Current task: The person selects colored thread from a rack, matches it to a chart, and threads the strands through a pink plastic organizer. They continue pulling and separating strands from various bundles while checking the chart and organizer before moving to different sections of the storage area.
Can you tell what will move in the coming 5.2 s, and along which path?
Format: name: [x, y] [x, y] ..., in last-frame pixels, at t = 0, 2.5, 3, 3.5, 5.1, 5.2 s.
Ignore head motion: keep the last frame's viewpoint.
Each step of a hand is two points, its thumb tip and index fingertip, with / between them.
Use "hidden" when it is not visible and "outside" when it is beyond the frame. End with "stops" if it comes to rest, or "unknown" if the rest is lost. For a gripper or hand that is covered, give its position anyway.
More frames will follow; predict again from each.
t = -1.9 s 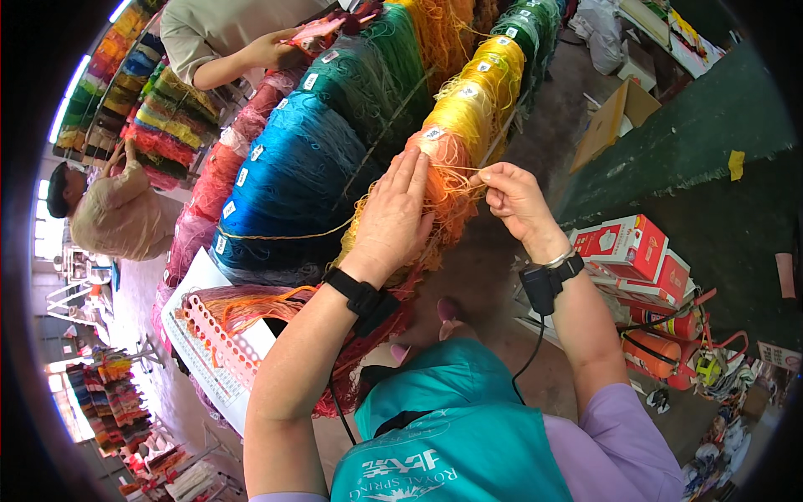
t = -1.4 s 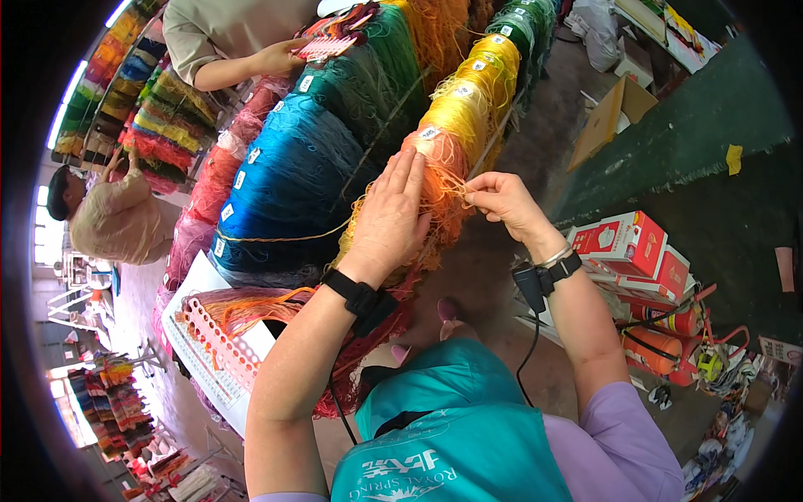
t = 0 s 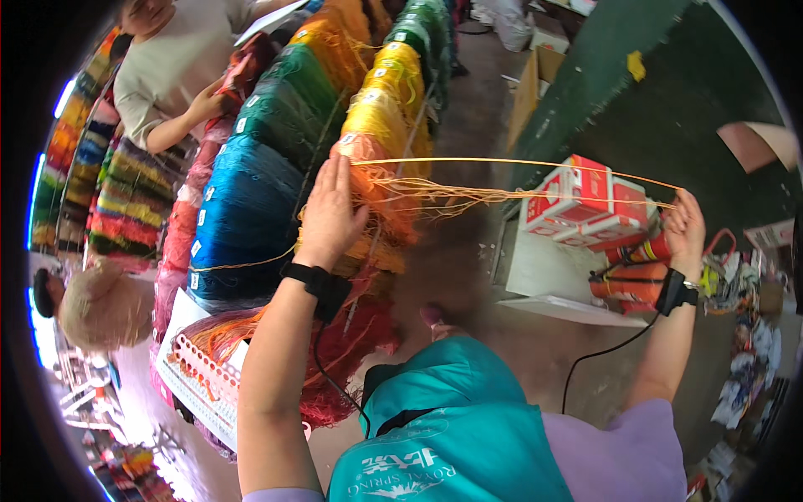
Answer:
pink plastic thread organizer: [208, 369] [208, 369] [208, 369] [208, 369] [238, 395] [240, 393]
orange thread strands: [527, 178] [477, 409] [443, 291] [445, 484] [259, 378] [261, 377]
left hand: [360, 206]/[340, 155] [398, 455]/[423, 444] [379, 400]/[397, 404] [362, 407]/[369, 392] [227, 405]/[235, 392] [224, 404]/[231, 387]

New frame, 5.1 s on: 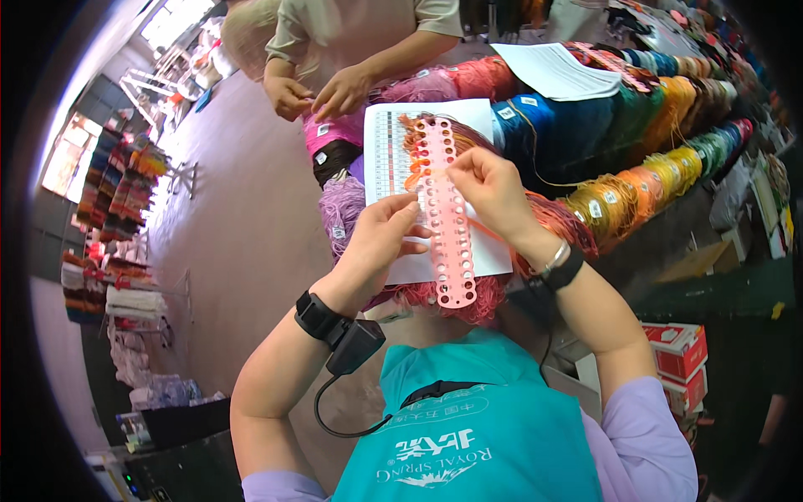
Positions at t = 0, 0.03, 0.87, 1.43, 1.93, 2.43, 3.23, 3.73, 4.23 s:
pink plastic thread organizer: [447, 215] [444, 215] [456, 208] [463, 208] [465, 208] [457, 213] [453, 216] [450, 223] [436, 200]
orange thread strands: [483, 226] [480, 226] [486, 224] [490, 223] [489, 224] [422, 167] [422, 157] [385, 184] [319, 203]
left hand: [423, 209]/[427, 209] [420, 205]/[424, 202] [431, 180]/[437, 176] [441, 170]/[450, 168] [441, 171]/[449, 176] [417, 185]/[419, 194] [414, 164]/[409, 175] [358, 196]/[348, 207] [223, 225]/[232, 228]
right hand: [450, 181]/[451, 183] [450, 169]/[451, 171] [451, 162]/[458, 165] [456, 162]/[464, 166] [453, 163]/[461, 168] [435, 180]/[447, 168] [432, 169]/[437, 159] [425, 200]/[425, 166] [425, 201]/[426, 156]

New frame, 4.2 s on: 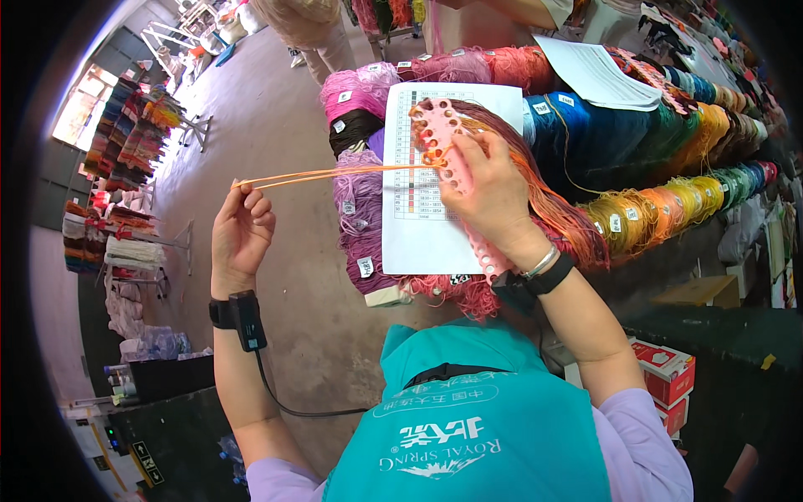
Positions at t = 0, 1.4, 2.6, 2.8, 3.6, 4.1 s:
pink plastic thread organizer: [462, 186] hidden [522, 163] [520, 164] [508, 177] [509, 181]
orange thread strands: [339, 172] [425, 146] [417, 144] stops
left hand: [233, 181]/[242, 187] [381, 173]/[373, 172] [405, 187]/[410, 179] [399, 191]/[403, 183] [389, 209]/[387, 193] [390, 211]/[387, 198]

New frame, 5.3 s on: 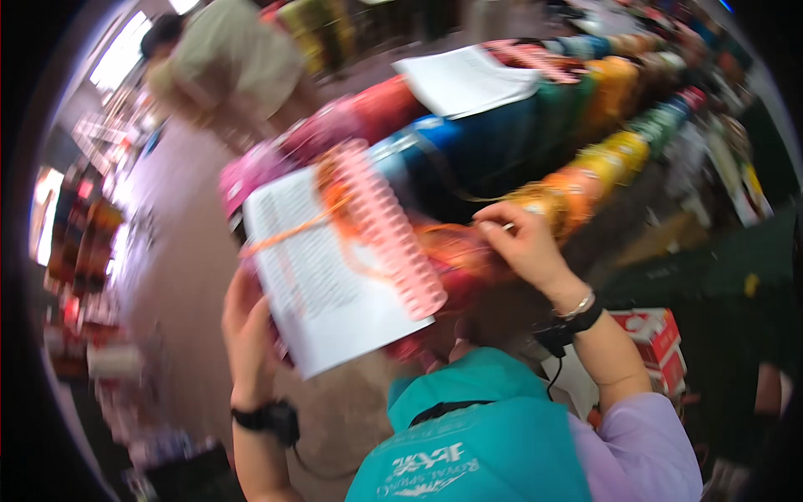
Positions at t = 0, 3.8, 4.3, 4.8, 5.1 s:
white thread strands: hidden [674, 72] [693, 105] [696, 172] [618, 226]
right hand: [486, 226]/[481, 219] [678, 75]/[678, 76] [717, 126]/[716, 128] [698, 232]/[694, 234] [602, 249]/[604, 252]

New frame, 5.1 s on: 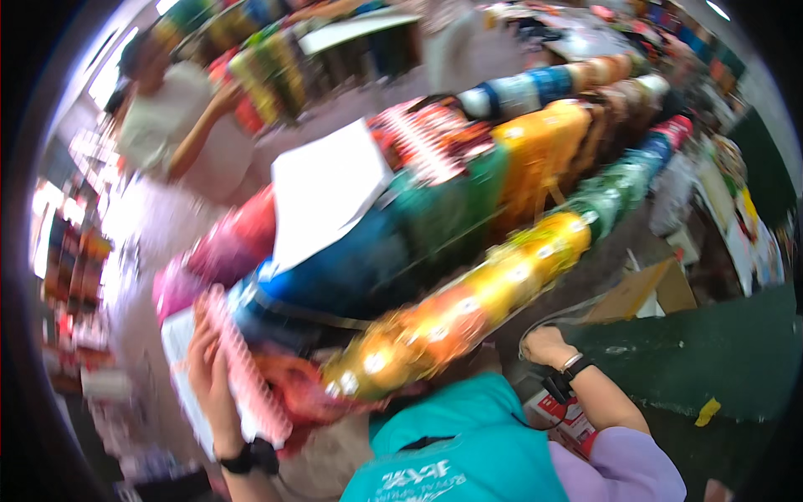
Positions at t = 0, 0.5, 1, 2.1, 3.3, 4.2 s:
white thread strands: [552, 319] [318, 423] [280, 425] [234, 337] [211, 354] [201, 371]
left hand: [219, 353]/[217, 333] [242, 413]/[239, 398] [235, 409]/[233, 408] [233, 343]/[239, 342] [181, 363]/[182, 368] [172, 421]/[174, 420]
right hand: [528, 346]/[531, 348] [294, 405]/[309, 409] [241, 406]/[247, 410] [234, 343]/[239, 339] [228, 350]/[234, 326] [238, 368]/[229, 330]

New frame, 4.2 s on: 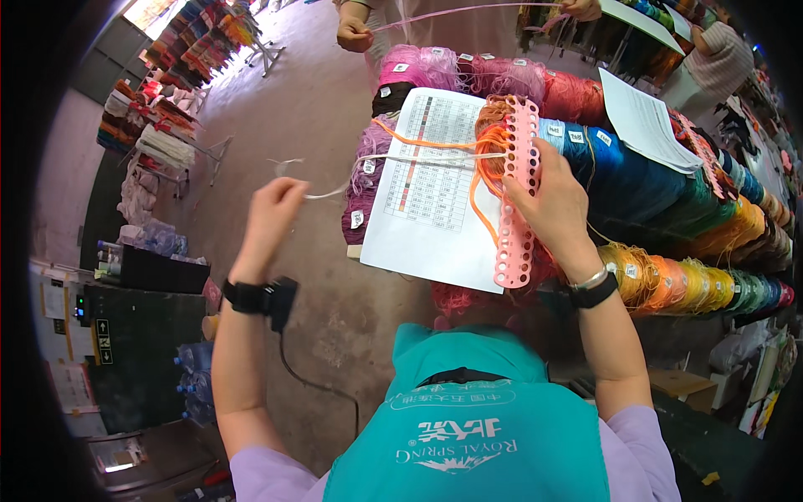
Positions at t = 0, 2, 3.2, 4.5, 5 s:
pink plastic thread organizer: [519, 192] [754, 416] [532, 207] [529, 167] [529, 167]
printed color chart sheet: [437, 191] [445, 207] [477, 196] stops
white thread strands: [408, 159] [634, 382] hidden hidden hidden
left hand: [304, 188]/[302, 189] [387, 222]/[394, 206] [363, 124]/[366, 120] [369, 115]/[369, 118] [382, 124]/[384, 130]

